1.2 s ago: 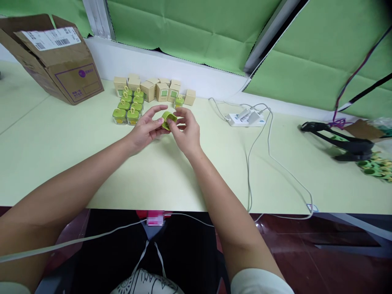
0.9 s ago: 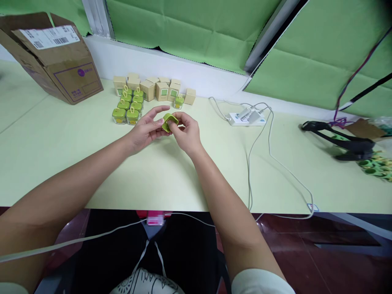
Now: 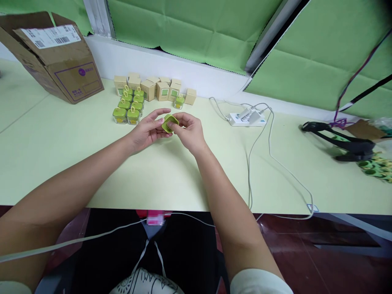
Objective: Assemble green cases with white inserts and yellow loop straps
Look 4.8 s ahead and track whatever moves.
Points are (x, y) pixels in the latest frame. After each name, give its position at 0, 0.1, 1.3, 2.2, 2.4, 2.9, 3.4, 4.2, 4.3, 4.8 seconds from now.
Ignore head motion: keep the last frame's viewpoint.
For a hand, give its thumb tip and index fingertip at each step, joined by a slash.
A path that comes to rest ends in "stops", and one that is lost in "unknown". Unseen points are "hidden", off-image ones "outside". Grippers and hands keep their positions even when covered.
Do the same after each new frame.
green case lid: (170, 123) (169, 123) (169, 124) (153, 109) (153, 111) (156, 115) (158, 119) stops
white insert: hidden hidden hidden (158, 134) (159, 137) (169, 121) (164, 122) stops
left hand: (168, 120)/(170, 112) (168, 120)/(170, 112) (169, 121)/(167, 124) (152, 112)/(148, 111) (152, 114)/(148, 113) (155, 110)/(150, 114) (154, 114)/(151, 115) stops
right hand: (167, 123)/(167, 120) (166, 123)/(166, 119) (165, 125)/(163, 120) (157, 138)/(156, 131) (157, 141)/(158, 135) (166, 118)/(172, 117) (161, 121)/(170, 121) (162, 121)/(169, 121) (161, 121)/(169, 121) (160, 122)/(166, 120)

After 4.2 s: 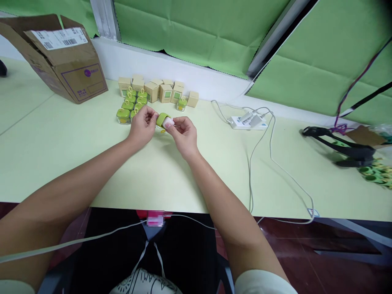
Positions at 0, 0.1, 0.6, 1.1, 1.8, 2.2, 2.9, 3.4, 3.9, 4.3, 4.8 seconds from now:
left hand: (158, 115)/(155, 116) (158, 115)/(155, 117) (157, 116)/(155, 118) (160, 117)/(155, 118) (168, 115)/(166, 117) (166, 115)/(166, 116) (166, 114)/(166, 117) (167, 115)/(166, 117) (168, 116)/(168, 118) (165, 114)/(167, 118) (174, 125)/(172, 120)
right hand: (166, 122)/(172, 122) (165, 122)/(172, 122) (164, 123)/(169, 122) (164, 123)/(168, 121) (163, 122)/(169, 123) (164, 123)/(167, 119) (162, 124)/(168, 121) (163, 124)/(166, 121) (162, 124)/(172, 121) (159, 132)/(165, 117) (167, 130)/(170, 120)

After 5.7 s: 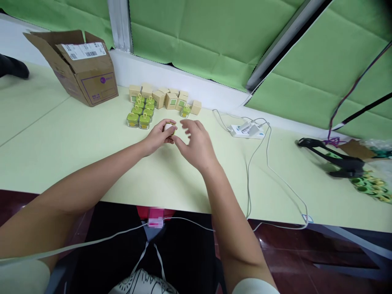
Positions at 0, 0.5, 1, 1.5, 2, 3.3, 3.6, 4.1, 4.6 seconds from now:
green case lid: (170, 131) (171, 135) (170, 135) (169, 136) (171, 136) (184, 133) (181, 132) (180, 132) (177, 134)
white insert: (170, 128) (174, 132) (172, 133) (172, 133) (174, 133) (184, 129) (178, 130) (176, 132) hidden
left hand: (179, 127)/(176, 125) (174, 126)/(177, 130) (174, 123)/(178, 130) (174, 124)/(177, 130) (177, 124)/(178, 129) (170, 138)/(171, 124) stops
right hand: (173, 142)/(172, 132) (151, 213)/(152, 205) (151, 208)/(154, 202) (156, 211)/(157, 203) (137, 244)/(142, 245) (176, 129)/(180, 128) (174, 132)/(179, 128) (172, 134)/(175, 130) (171, 136)/(172, 133)

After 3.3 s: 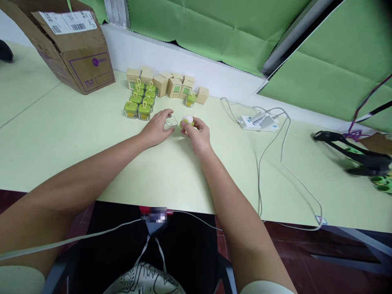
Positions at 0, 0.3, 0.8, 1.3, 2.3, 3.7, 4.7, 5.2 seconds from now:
green case lid: (189, 125) (186, 124) (184, 124) (181, 126) (176, 123) (184, 122) (201, 100) (200, 101)
white insert: (189, 120) (182, 122) (179, 124) hidden hidden hidden hidden hidden
clear case base: (171, 123) (171, 123) (173, 126) (174, 130) (173, 127) (183, 128) (199, 106) (199, 106)
yellow loop strap: (145, 104) (145, 104) (145, 104) (145, 104) (145, 104) (145, 104) (145, 104) (163, 107)
left hand: (172, 131)/(174, 114) (172, 130)/(177, 114) (172, 132)/(182, 119) (173, 132)/(184, 122) (178, 132)/(183, 119) (175, 123)/(177, 119) (174, 133)/(179, 132) (174, 135)/(179, 132)
right hand: (180, 120)/(184, 120) (177, 124)/(183, 119) (175, 127)/(178, 121) (174, 128)/(174, 125) (179, 120)/(174, 120) (178, 124)/(185, 119) (205, 103)/(208, 99) (144, 105)/(143, 106)

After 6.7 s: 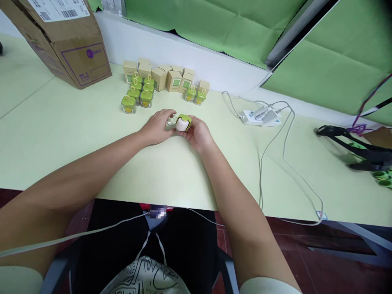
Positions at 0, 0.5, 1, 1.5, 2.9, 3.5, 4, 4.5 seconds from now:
green case lid: (185, 121) (188, 118) (185, 121) (183, 121) hidden hidden (188, 113) (197, 114)
white insert: (182, 125) (183, 118) (180, 118) (179, 119) (177, 118) (176, 117) (178, 116) (174, 119)
left hand: (173, 130)/(176, 115) (182, 129)/(185, 113) (178, 125)/(185, 114) (179, 126)/(186, 115) (178, 124)/(181, 116) (182, 124)/(183, 111) (183, 121)/(183, 111) (179, 124)/(179, 113)
right hand: (184, 118)/(185, 117) (185, 117)/(188, 115) (183, 106)/(179, 112) (181, 105)/(175, 113) (182, 104)/(174, 116) (181, 104)/(176, 110) (182, 105)/(182, 109) (190, 105)/(196, 105)

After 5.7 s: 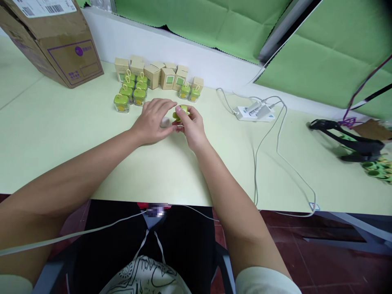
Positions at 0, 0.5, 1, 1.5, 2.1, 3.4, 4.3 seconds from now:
green case lid: (182, 111) (174, 114) (170, 112) (170, 115) (170, 113) (185, 116) (174, 128)
left hand: (174, 126)/(177, 109) (179, 123)/(175, 109) (178, 122)/(172, 108) (177, 126)/(170, 112) (177, 124)/(170, 111) (167, 119)/(165, 119) (167, 118)/(168, 115)
right hand: (174, 102)/(178, 108) (177, 100)/(177, 113) (177, 105)/(180, 114) (177, 108)/(179, 116) (176, 109)/(175, 113) (188, 105)/(187, 110) (175, 125)/(170, 125)

